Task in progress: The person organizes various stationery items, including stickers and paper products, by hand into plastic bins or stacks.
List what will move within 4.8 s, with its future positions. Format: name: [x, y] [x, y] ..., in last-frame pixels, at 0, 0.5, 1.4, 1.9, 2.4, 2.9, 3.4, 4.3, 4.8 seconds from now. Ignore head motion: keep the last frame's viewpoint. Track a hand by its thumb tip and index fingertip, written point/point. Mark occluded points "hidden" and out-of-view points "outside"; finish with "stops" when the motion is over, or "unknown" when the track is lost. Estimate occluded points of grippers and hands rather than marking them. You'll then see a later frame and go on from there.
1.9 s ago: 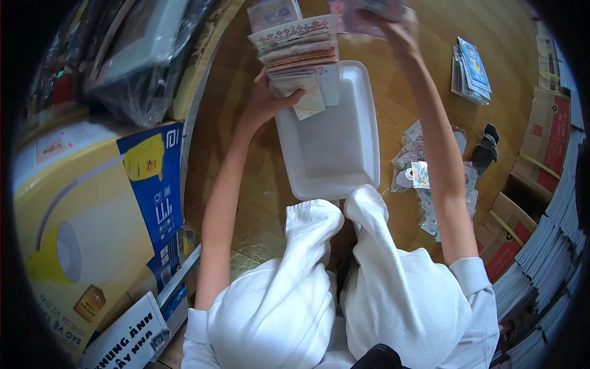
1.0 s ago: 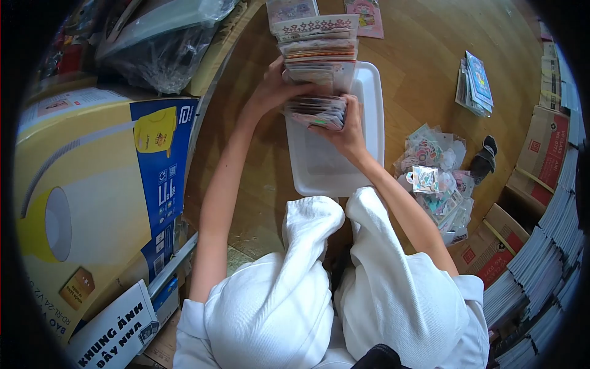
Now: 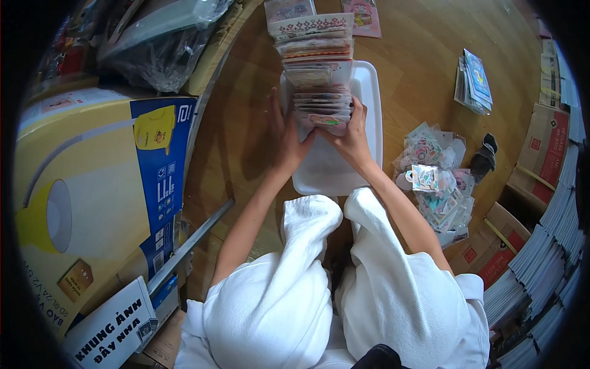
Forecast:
stack of pale lavender sticker packets: [289, 8] [289, 8] [289, 8] [289, 8] [289, 8] [287, 13] [283, 16] [340, 151] [313, 149]
left hand: [314, 130]/[296, 97] [315, 130]/[298, 97] [313, 128]/[292, 99] [318, 144]/[303, 128] [330, 151]/[330, 129] [334, 154]/[330, 127] [335, 154]/[329, 126] [301, 136]/[316, 131] [303, 159]/[283, 124]
right hand: [319, 131]/[352, 94] [334, 131]/[354, 99] [333, 131]/[350, 102] [333, 129]/[353, 102] [386, 59]/[393, 49] [289, 17]/[314, 11] [286, 19]/[305, 12] [338, 173]/[343, 139] [324, 156]/[330, 130]

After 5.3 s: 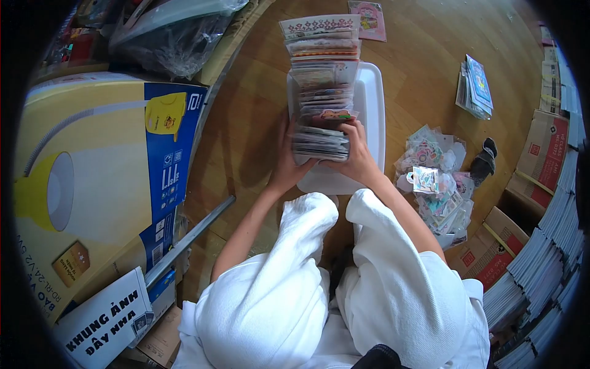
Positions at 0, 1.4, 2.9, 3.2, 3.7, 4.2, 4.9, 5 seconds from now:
stack of pale lavender sticker packets: [320, 144] [328, 132] stops
left hand: [319, 156]/[296, 116] [325, 156]/[289, 119] [314, 154]/[291, 116] [313, 150]/[290, 118] [329, 179]/[342, 167] [328, 170]/[337, 156] stops
right hand: [325, 159]/[338, 125] [339, 154]/[362, 111] [342, 159]/[357, 120] [341, 154]/[355, 125] [341, 153]/[356, 121] [353, 155]/[370, 114] [354, 120]/[357, 96] [354, 118]/[357, 94]

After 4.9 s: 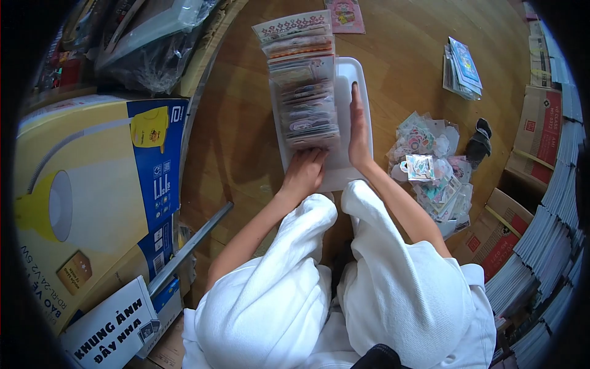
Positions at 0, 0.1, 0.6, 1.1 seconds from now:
right hand: [336, 115]/[338, 90] [336, 112]/[338, 88] [341, 104]/[341, 84] [326, 154]/[341, 122]

